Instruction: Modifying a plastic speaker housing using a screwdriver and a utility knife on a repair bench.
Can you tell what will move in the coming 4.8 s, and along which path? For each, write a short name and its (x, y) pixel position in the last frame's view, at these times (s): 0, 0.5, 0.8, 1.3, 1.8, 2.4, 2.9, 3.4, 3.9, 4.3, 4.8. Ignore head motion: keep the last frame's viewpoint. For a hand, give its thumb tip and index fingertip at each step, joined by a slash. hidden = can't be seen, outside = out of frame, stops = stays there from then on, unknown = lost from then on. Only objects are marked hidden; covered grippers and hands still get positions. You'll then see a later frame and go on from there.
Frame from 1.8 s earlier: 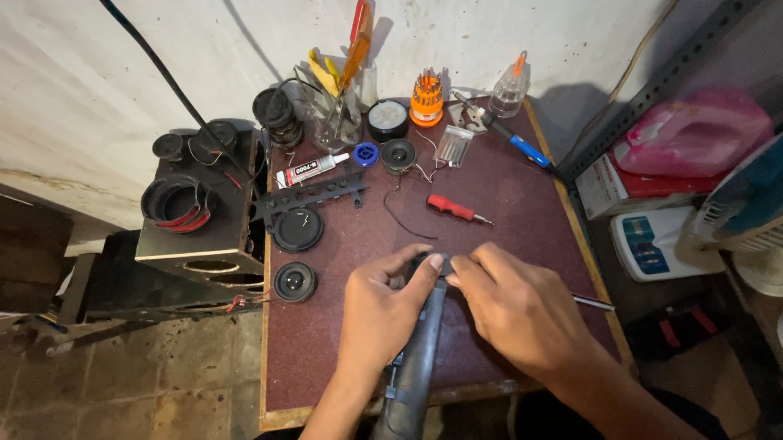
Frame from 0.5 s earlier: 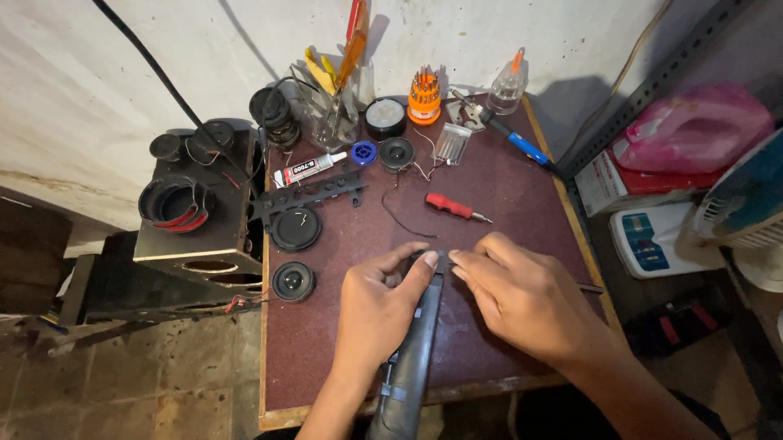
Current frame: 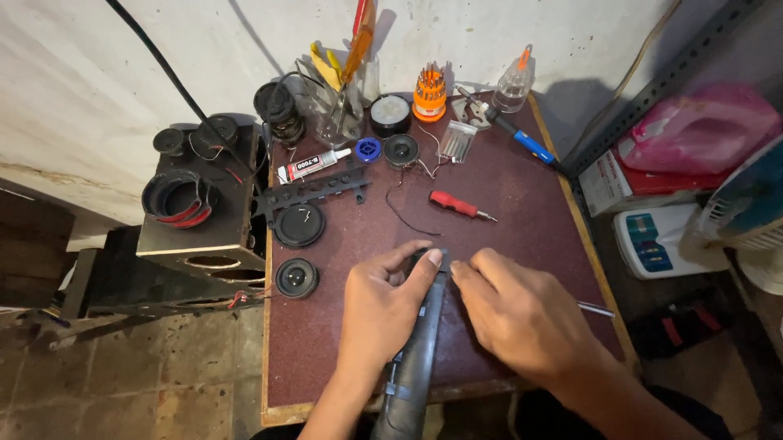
black plastic speaker housing: (416, 351) (414, 351) (415, 351) (412, 349) (414, 350) (413, 350) (413, 351) (400, 351) stops
silver utility knife: (592, 308) (593, 303) (592, 301) (590, 304) (594, 286) (590, 291) (587, 298) (593, 289) (586, 287) (586, 292) (597, 288)
left hand: (437, 256)/(438, 249) (434, 255)/(439, 250) (436, 257)/(439, 252) (434, 256)/(440, 251) (436, 257)/(440, 251) (441, 260)/(440, 246) (441, 261)/(441, 249) (427, 251)/(430, 241) (429, 250)/(429, 240) (436, 257)/(435, 242) (414, 249)/(430, 242)
right hand: (464, 283)/(450, 269) (467, 265)/(469, 274) (465, 264)/(467, 272) (464, 281)/(457, 282) (462, 268)/(453, 258) (466, 260)/(457, 263) (463, 258)/(455, 258) (472, 253)/(462, 249) (460, 259)/(448, 255) (463, 261)/(451, 261) (474, 250)/(460, 243)

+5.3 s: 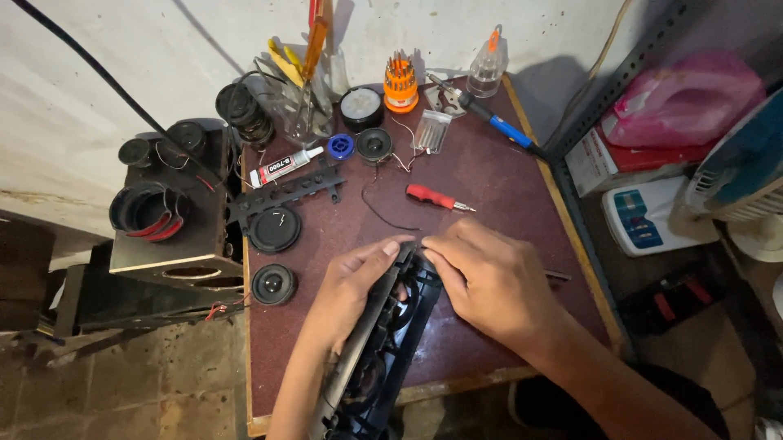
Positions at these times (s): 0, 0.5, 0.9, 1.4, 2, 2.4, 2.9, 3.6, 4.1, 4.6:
silver utility knife: (557, 275) (554, 276) (556, 279) (554, 278) (552, 281) (549, 283) (551, 288) (544, 303) (546, 303) (548, 298)
right hand: (432, 251)/(420, 245) (431, 241)/(427, 244) (430, 249)/(424, 250) (431, 248)/(427, 259) (425, 255)/(418, 252) (423, 259)/(415, 263) (421, 262)/(418, 267) (418, 276)/(419, 282) (428, 266)/(429, 273) (430, 267)/(437, 284)

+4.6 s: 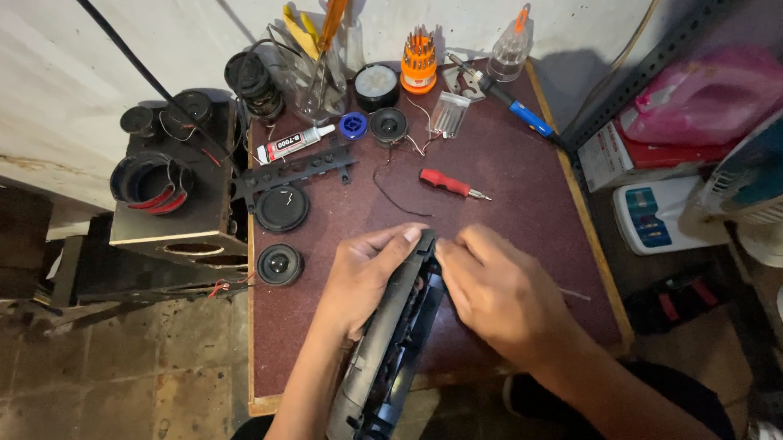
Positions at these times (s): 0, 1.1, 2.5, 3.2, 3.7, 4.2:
black plastic speaker housing: (389, 335) (388, 337) (407, 332) (408, 338) (403, 335) (393, 337)
silver utility knife: (571, 293) (576, 294) (532, 264) (617, 281) (508, 273) (515, 295)
left hand: (415, 234)/(429, 230) (414, 235)/(432, 230) (414, 245)/(448, 248) (437, 253)/(450, 248) (427, 241)/(442, 241) (415, 234)/(435, 235)
right hand: (447, 255)/(454, 274) (441, 274)/(454, 292) (479, 245)/(455, 221) (466, 296)/(465, 296) (481, 272)/(482, 265) (461, 292)/(453, 271)

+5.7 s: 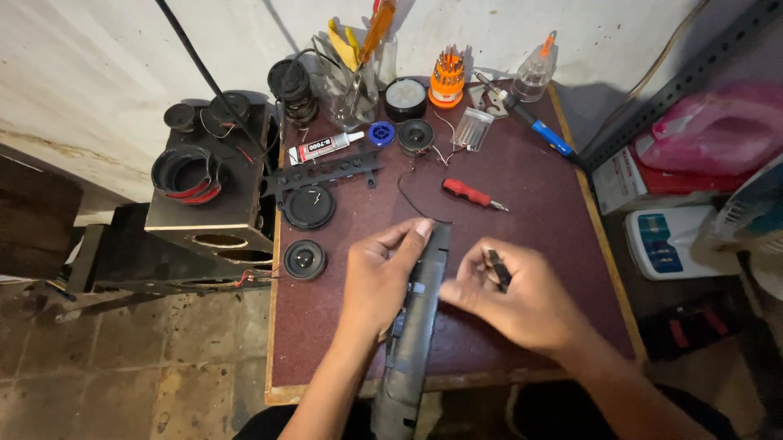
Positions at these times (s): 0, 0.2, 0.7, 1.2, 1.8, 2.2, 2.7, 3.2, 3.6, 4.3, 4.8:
black plastic speaker housing: (412, 328) (417, 326) (414, 283) (418, 268) (407, 248) (357, 233) (370, 239) (376, 236) (379, 240) (358, 267) (360, 267)
silver utility knife: (497, 269) (504, 259) (480, 281) (485, 254) (478, 236) (482, 257) (478, 299) (478, 303) (479, 295) (465, 319) (466, 320)
left hand: (423, 222)/(427, 218) (415, 222)/(424, 217) (337, 202)/(363, 183) (329, 218)/(341, 180) (403, 228)/(398, 185) (408, 241)/(348, 179) (454, 265)/(370, 189) (446, 261)/(367, 189) (457, 268)/(379, 198) (435, 306)/(383, 233) (437, 306)/(391, 230)
right hand: (447, 290)/(462, 285) (470, 256)/(469, 269) (444, 298)/(453, 312) (457, 269)/(466, 283) (443, 238)/(443, 239) (457, 262)/(448, 243) (453, 288)/(449, 309) (452, 295)/(455, 321) (458, 293)/(456, 312) (438, 312)/(430, 330) (440, 316)/(436, 338)

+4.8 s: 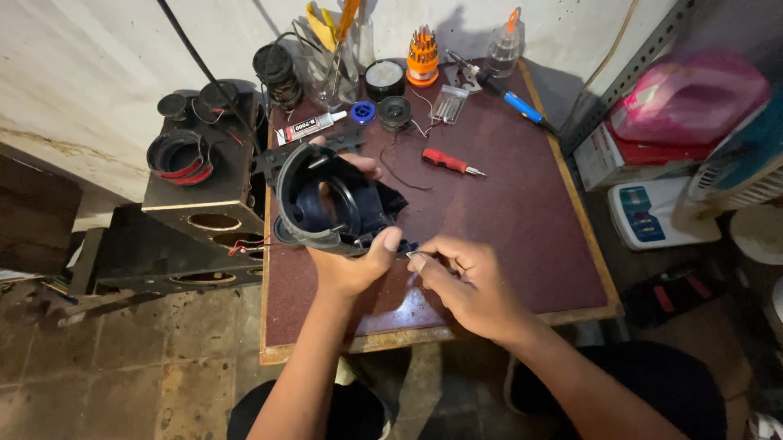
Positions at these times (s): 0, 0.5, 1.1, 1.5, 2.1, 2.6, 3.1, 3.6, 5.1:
black plastic speaker housing: (336, 202) (337, 204) (338, 200) (339, 198) (337, 199) (333, 200) (337, 202) (330, 201) (403, 295)
silver utility knife: (443, 262) (440, 262) (447, 261) (442, 264) (445, 261) (453, 254) (448, 262) (452, 252) (440, 161)
left hand: (407, 232)/(364, 169) (404, 229)/(365, 169) (408, 230)/(372, 171) (410, 230)/(371, 169) (406, 225)/(368, 167) (396, 228)/(354, 167) (401, 230)/(361, 172) (397, 227)/(355, 166) (381, 214)/(385, 192)
right hand: (418, 259)/(415, 281) (418, 261)/(414, 280) (425, 261)/(422, 280) (421, 260)/(419, 283) (424, 261)/(421, 279) (432, 261)/(437, 279) (421, 264)/(420, 284) (430, 257)/(429, 271) (433, 144)/(432, 157)

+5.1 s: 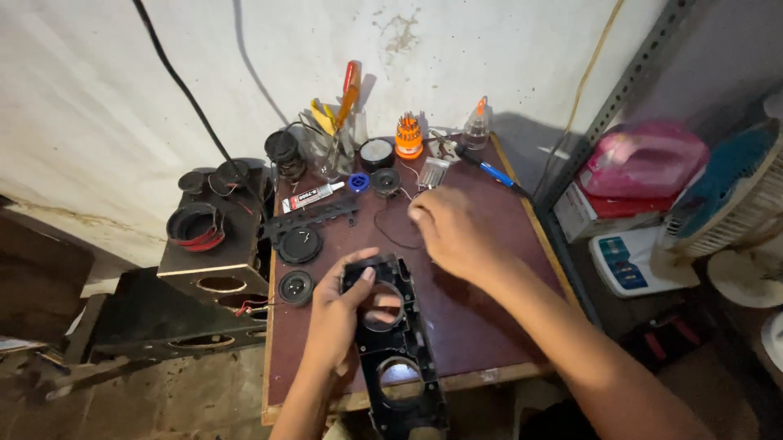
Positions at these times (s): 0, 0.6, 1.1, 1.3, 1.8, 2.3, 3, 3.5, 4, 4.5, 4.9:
black plastic speaker housing: (395, 346) (394, 350) (399, 342) (404, 345) (408, 346) (407, 346) (404, 341) (410, 341) stops
silver utility knife: (420, 226) (468, 276) stops
red screwdriver: hidden (433, 209) (449, 295) (460, 310) (457, 326) (447, 323) (437, 317) (436, 307) stops
left hand: (374, 272)/(377, 252) (404, 275)/(385, 255) (391, 264)/(377, 260) (398, 267)/(379, 265) (405, 270)/(384, 264) (399, 270)/(381, 269) (395, 267)/(373, 283) (401, 269)/(376, 288) stops
right hand: (416, 210)/(417, 221) (433, 224)/(446, 216) (455, 306)/(447, 276) (445, 304)/(433, 287) (447, 324)/(433, 300) (437, 317)/(428, 294) (431, 312)/(423, 289) (429, 299)/(421, 277) (428, 298)/(420, 278) (421, 293)/(412, 273) (423, 290)/(413, 271)

